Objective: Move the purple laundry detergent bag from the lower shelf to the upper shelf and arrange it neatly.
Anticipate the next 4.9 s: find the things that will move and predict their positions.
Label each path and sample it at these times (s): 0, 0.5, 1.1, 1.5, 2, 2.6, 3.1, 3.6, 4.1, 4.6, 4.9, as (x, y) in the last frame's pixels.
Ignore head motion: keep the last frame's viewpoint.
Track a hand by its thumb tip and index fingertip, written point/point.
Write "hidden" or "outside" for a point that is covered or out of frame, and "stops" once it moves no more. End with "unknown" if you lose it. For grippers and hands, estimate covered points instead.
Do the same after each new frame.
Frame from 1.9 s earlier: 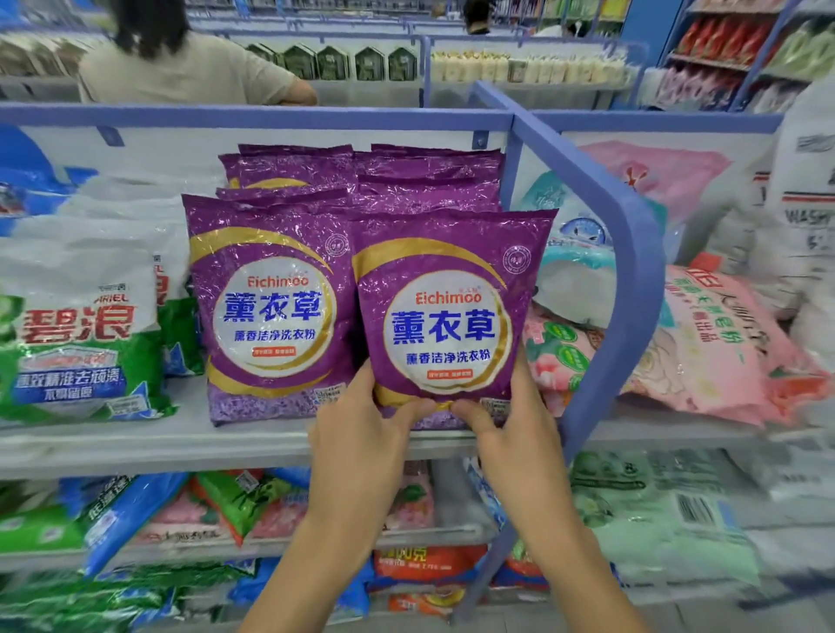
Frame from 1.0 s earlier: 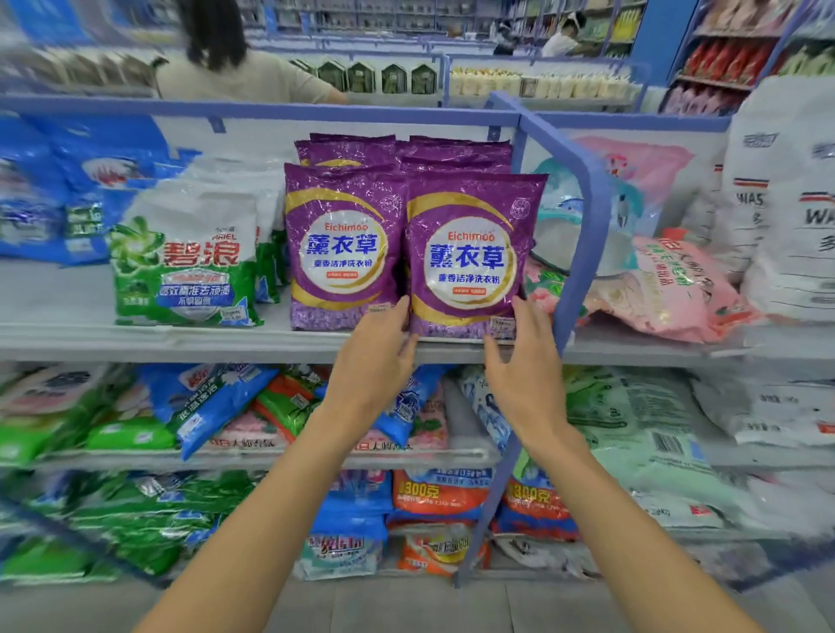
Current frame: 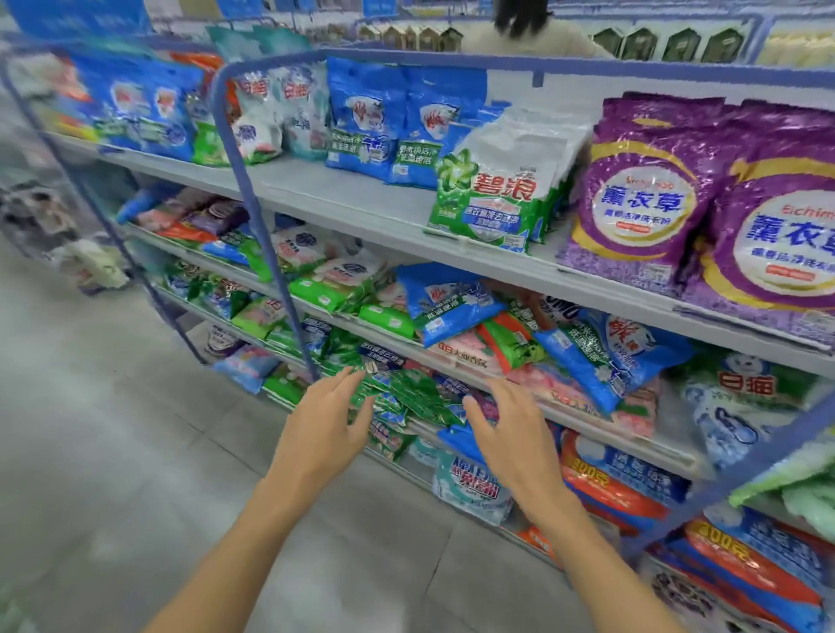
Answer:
purple Eichimoo detergent bag: (219, 215) (219, 215) (219, 215) (219, 215) (219, 215) (218, 214) (178, 221) (150, 200) (203, 201) (313, 246) (468, 291)
left hand: (370, 402)/(361, 372) (185, 389)/(182, 373) (135, 321)/(134, 312) (134, 278)/(135, 271) (151, 234)/(160, 235) (201, 213)/(202, 222) (164, 210)/(176, 218) (124, 184)/(145, 193) (171, 165)/(197, 170) (295, 178)/(328, 207) (440, 209)/(477, 246)
right hand: (470, 397)/(483, 379) (257, 362)/(272, 346) (200, 290)/(215, 286) (189, 262)/(203, 260) (191, 236)/(210, 227) (203, 210)/(226, 221) (169, 237)/(191, 216) (142, 196)/(163, 203) (195, 197)/(218, 199) (325, 235)/(320, 231) (505, 282)/(551, 308)

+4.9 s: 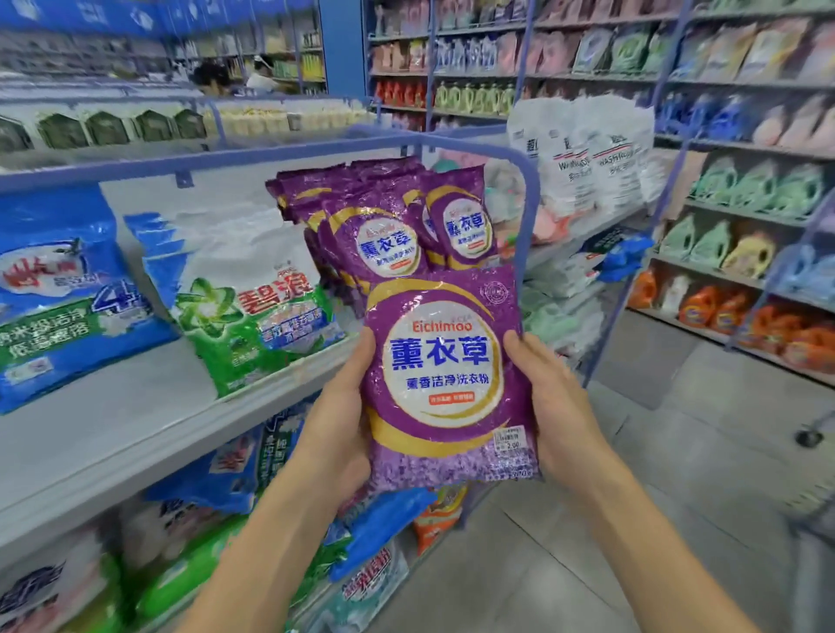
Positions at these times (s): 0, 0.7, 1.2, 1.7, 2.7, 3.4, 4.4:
purple Eichimoo detergent bag: (446, 376) (423, 252) (397, 246) (394, 246) (395, 247) stops
left hand: (377, 331)/(413, 338) (390, 232)/(387, 238) (415, 303)/(386, 282) (416, 291)/(389, 286) (411, 276)/(383, 277) (419, 339)/(384, 314) (518, 437)/(478, 425)
right hand: (499, 336)/(497, 333) (457, 300)/(446, 274) (422, 288)/(417, 251) (417, 286)/(421, 252) (425, 273)/(427, 261) (466, 315)/(453, 287) (558, 382)/(536, 365)

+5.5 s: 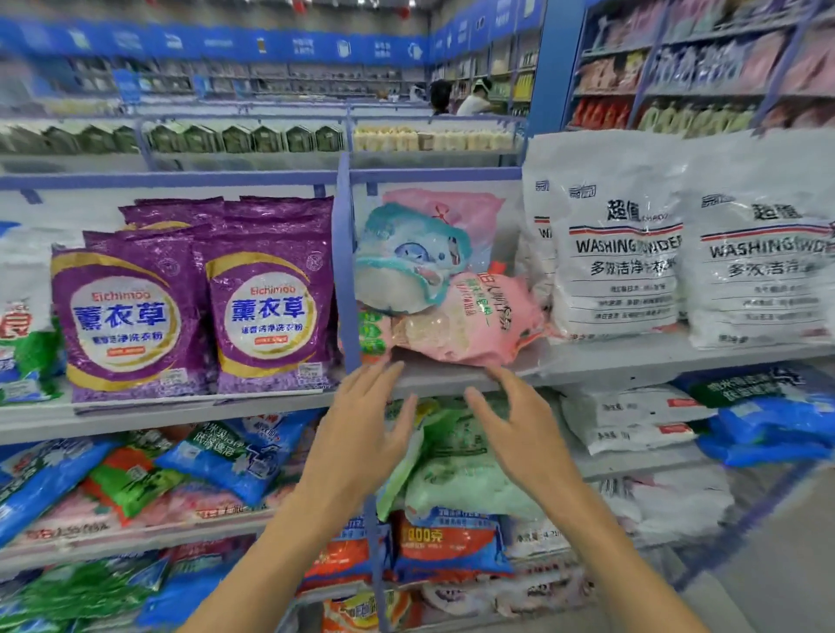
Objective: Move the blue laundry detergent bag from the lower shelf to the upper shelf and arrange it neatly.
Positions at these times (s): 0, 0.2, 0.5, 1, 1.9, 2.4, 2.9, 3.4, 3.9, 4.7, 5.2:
teal white-cat detergent pouch: (410, 258) (410, 258) (410, 254) (418, 258) (449, 289) (100, 440) outside outside outside outside outside
left hand: (414, 397)/(397, 356) (435, 328)/(398, 293) (400, 253)/(344, 260) (404, 257)/(364, 249) (434, 254)/(453, 278) outside/(4, 451) unknown
right hand: (469, 388)/(485, 358) (476, 332)/(484, 315) (459, 277)/(465, 286) (416, 251)/(412, 263) (515, 287)/(485, 286) (168, 397)/(135, 412) outside outside outside outside outside

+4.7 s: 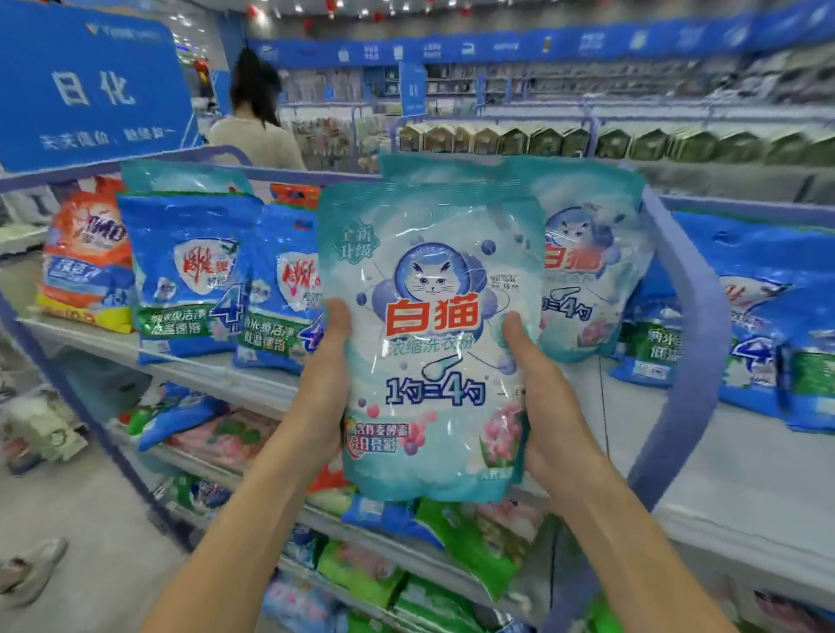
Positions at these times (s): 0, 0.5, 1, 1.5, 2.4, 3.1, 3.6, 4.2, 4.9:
teal white-cat detergent pouch: (434, 339) (567, 307) (568, 327) (555, 321) (569, 318) stops
white and green soap powder bag: (500, 338) (500, 338) (430, 344) (429, 350) (411, 273) (424, 282) (428, 394) outside outside
left hand: (341, 295)/(385, 317) (469, 264)/(506, 301) (449, 309)/(437, 275) (422, 292)/(410, 312) (370, 202)/(394, 219) (396, 274)/(407, 277) (388, 378)/(398, 366) outside outside
right hand: (502, 318)/(472, 327) (617, 312)/(599, 301) (593, 338)/(619, 326) (493, 366)/(505, 331) (448, 209)/(442, 219) (438, 268)/(450, 261) (450, 403)/(507, 362) outside outside

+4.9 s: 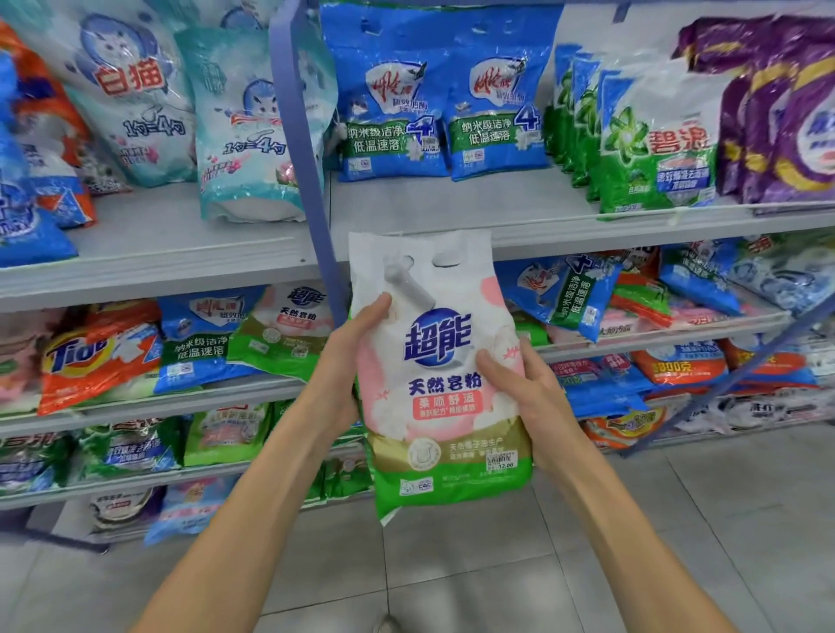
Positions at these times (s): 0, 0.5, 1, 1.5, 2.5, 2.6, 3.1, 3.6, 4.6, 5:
white and green soap powder bag: (441, 369) (555, 332) (607, 301) (584, 288) (487, 332) (487, 325) (502, 303) (505, 299) (512, 305) (512, 305)
blue Diao detergent bag: (561, 292) (561, 292) (561, 292) (561, 292) (561, 292) (561, 292) (561, 292) (561, 292) (575, 292) (619, 327)
left hand: (395, 299)/(413, 304) (494, 288)/(491, 286) (525, 250)/(535, 251) (535, 219)/(524, 224) (482, 358)/(438, 334) (487, 352)/(443, 326) (494, 306)/(481, 304) (484, 300)/(462, 283) (580, 307)/(581, 316) (619, 344)/(596, 317)
right hand: (478, 363)/(475, 333) (561, 298)/(558, 300) (617, 229)/(617, 273) (573, 373)/(557, 347) (512, 338)/(508, 329) (506, 334)/(501, 327) (511, 296)/(509, 292) (518, 294)/(518, 295) (590, 269)/(595, 272) (637, 325)/(630, 328)

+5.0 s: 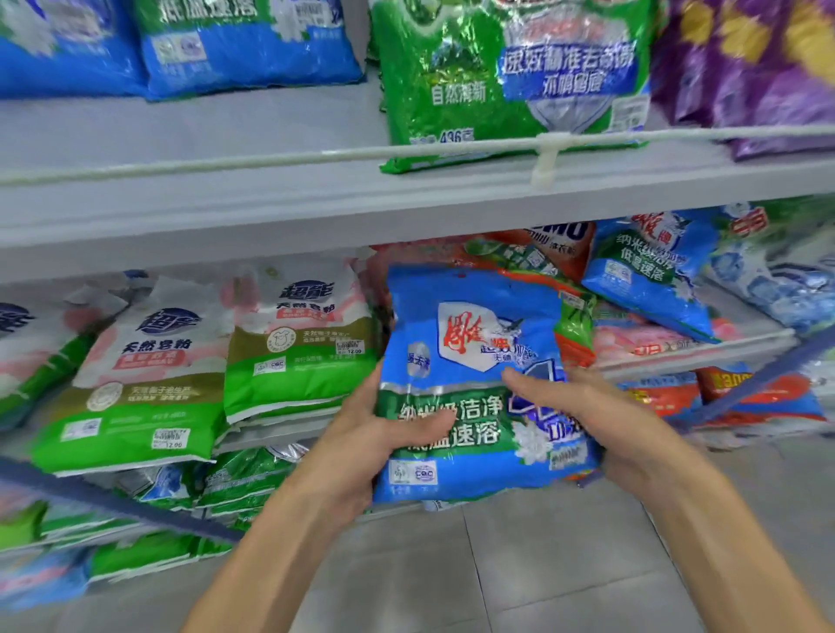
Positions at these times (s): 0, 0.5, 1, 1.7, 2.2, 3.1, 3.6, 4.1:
blue Diao detergent bag: (479, 385) (411, 441) (176, 292) outside outside outside outside outside
left hand: (457, 431)/(441, 366) (286, 478)/(330, 421) unknown
right hand: (500, 389)/(493, 390) outside/(453, 455) unknown

